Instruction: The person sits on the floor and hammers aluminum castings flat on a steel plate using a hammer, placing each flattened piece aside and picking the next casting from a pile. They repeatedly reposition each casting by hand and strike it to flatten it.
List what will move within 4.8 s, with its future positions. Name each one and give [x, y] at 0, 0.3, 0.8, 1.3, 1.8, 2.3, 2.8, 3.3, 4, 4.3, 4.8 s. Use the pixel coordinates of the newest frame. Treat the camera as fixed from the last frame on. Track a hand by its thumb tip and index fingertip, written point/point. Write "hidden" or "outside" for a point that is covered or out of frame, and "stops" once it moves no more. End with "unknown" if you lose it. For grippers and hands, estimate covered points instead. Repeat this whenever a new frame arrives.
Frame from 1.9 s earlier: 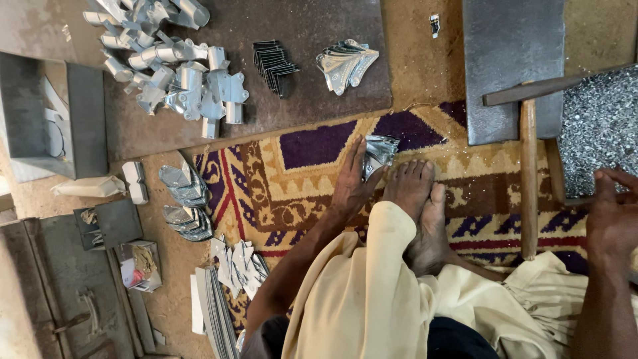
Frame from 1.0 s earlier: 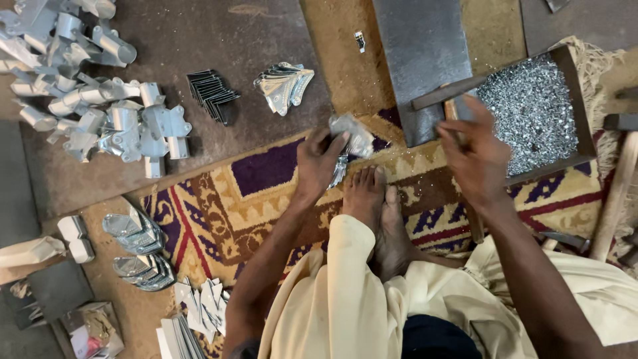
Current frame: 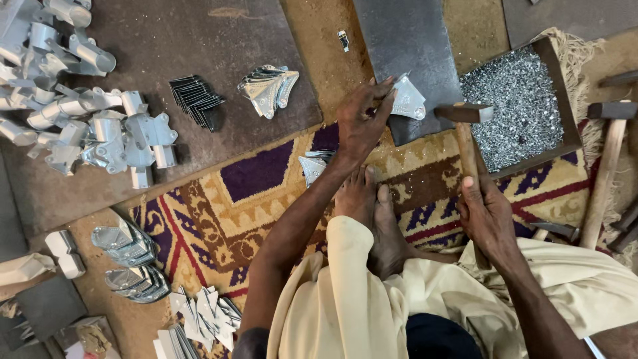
wooden-handled hammer: [467, 155] [479, 162] [466, 148] [456, 150] [457, 143] [457, 143] [457, 143] [475, 139] [446, 153] [458, 161] [468, 147]
triangular silver metal piece: [407, 100] [407, 104] [408, 103] [405, 98] [360, 107] [367, 114] [379, 105] [407, 94] [407, 98] [408, 101] [404, 94]
left hand: [392, 95]/[387, 93] [392, 100]/[393, 91] [392, 108]/[401, 83] [389, 100]/[399, 75] [351, 108]/[341, 88] [354, 111]/[356, 97] [367, 101]/[362, 98] [395, 89]/[395, 73] [395, 98]/[399, 81] [394, 98]/[399, 83] [390, 95]/[397, 75]
right hand: [468, 180]/[459, 189] [479, 188]/[466, 195] [446, 182]/[460, 189] [463, 179]/[468, 183] [503, 102]/[504, 101] [519, 118]/[524, 121] [415, 127]/[423, 111] [472, 166]/[472, 180] [454, 181]/[455, 193] [460, 182]/[457, 183] [461, 181]/[460, 189]

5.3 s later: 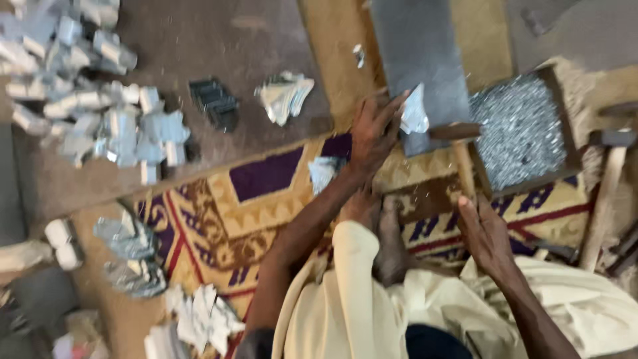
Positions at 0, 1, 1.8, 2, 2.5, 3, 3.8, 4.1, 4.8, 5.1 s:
wooden-handled hammer: [464, 167] [455, 157] [456, 159] [457, 158] [455, 165] [455, 165] [455, 165] [455, 165] [474, 174] [476, 188]
triangular silver metal piece: [414, 112] [283, 97] [293, 82] [293, 80] [294, 94] stops
triangular silver metal piece: [322, 175] [322, 175] [322, 175] [322, 175] [322, 175] [330, 172] [365, 123] [384, 109] [422, 114] [422, 116]
stack of triangular silver metal pieces: [284, 96] [300, 89] [296, 79] [295, 77] [294, 85] stops
left hand: [402, 114]/[406, 93] [302, 85]/[254, 69] [324, 62]/[255, 61] [324, 58]/[252, 68] [330, 165]/[295, 135] [338, 181]/[318, 153] [355, 123]/[353, 122] [373, 108]/[367, 105] [407, 107]/[410, 94] [406, 112]/[413, 96]
right hand: [464, 200]/[463, 207] [452, 180]/[446, 194] [453, 185]/[446, 197] [454, 186]/[448, 196] [504, 170]/[513, 164] [509, 166]/[516, 168] [419, 138]/[433, 128] [441, 173]/[457, 170] [479, 202]/[469, 218] [470, 199]/[468, 189]

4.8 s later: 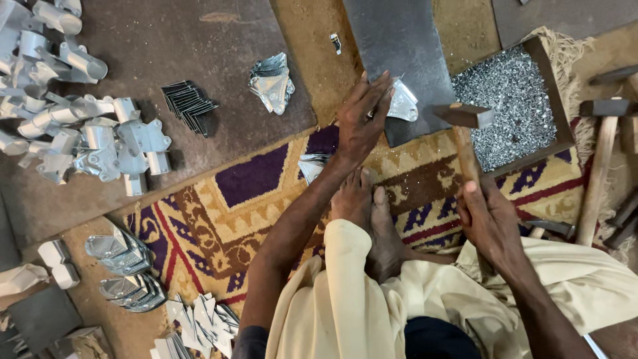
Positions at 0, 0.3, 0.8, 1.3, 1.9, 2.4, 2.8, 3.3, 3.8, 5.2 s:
wooden-handled hammer: [466, 156] [469, 170] [441, 154] [501, 154] [445, 143] [456, 147] stops
triangular silver metal piece: [402, 102] [402, 104] [400, 105] [401, 108] [364, 90] [354, 118] [356, 113] [357, 112] [359, 104] [403, 100]
left hand: [391, 94]/[392, 80] [391, 98]/[396, 81] [389, 102]/[396, 85] [387, 108]/[396, 84] [353, 95]/[339, 89] [342, 114]/[340, 109] [347, 113]/[345, 111] [347, 111]/[345, 111] [349, 104]/[347, 106] [388, 102]/[393, 83]
right hand: [471, 185]/[464, 202] [462, 183]/[460, 172] [450, 183]/[456, 190] [484, 189]/[477, 193] [450, 155]/[445, 177] [515, 105]/[512, 109] [494, 126]/[506, 120] [516, 125]/[516, 125] [418, 124]/[423, 115] [461, 183]/[456, 194]

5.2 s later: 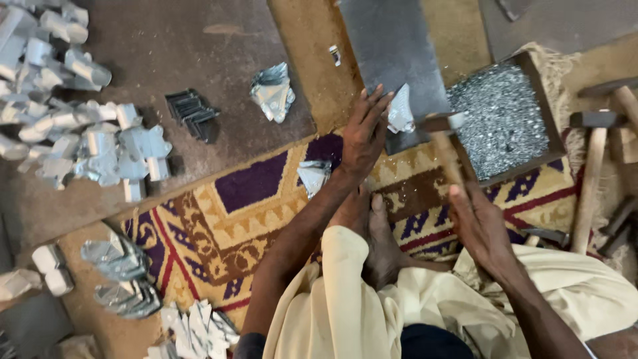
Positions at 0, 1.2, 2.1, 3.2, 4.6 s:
wooden-handled hammer: [448, 159] [455, 152] [443, 155] [443, 155] [466, 176]
triangular silver metal piece: [400, 111] [394, 105] [267, 105] stops
triangular silver metal piece: [313, 177] [313, 177] [313, 177] [337, 139] [401, 114]
left hand: [385, 112]/[391, 94] [384, 107]/[388, 86] [328, 165]/[279, 138] [329, 136]/[328, 134] [386, 110]/[389, 95]
right hand: [457, 192]/[453, 203] [460, 189]/[459, 193] [491, 147]/[493, 152] [454, 143]/[497, 110] [461, 190]/[458, 191]

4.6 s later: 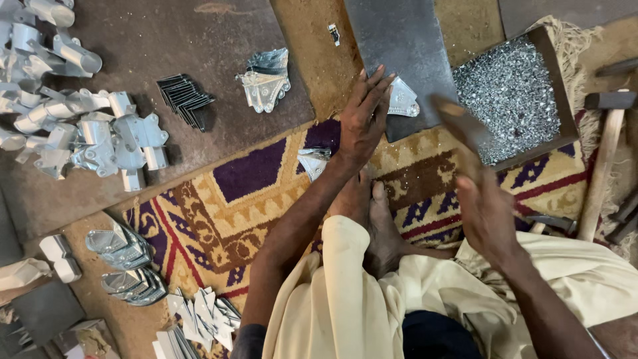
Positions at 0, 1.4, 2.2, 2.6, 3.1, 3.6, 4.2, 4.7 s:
wooden-handled hammer: [471, 163] [456, 124] [456, 124] [456, 124] [458, 147] [439, 152] [455, 154] [455, 151]
triangular silver metal piece: [402, 99] [351, 110] [360, 104] [375, 92] [397, 90] stops
left hand: [389, 92]/[392, 76] [339, 105]/[331, 94] [351, 103]/[346, 101] [363, 89]/[358, 85] [386, 86]/[382, 70] [385, 91]/[388, 74] [386, 96]/[392, 76] [389, 90]/[396, 70]
right hand: [465, 176]/[462, 177] [500, 90]/[507, 84] [449, 119]/[487, 83] [433, 144]/[476, 114] [461, 171]/[459, 167] [448, 177]/[450, 183] [462, 180]/[462, 174] [456, 181]/[461, 187]

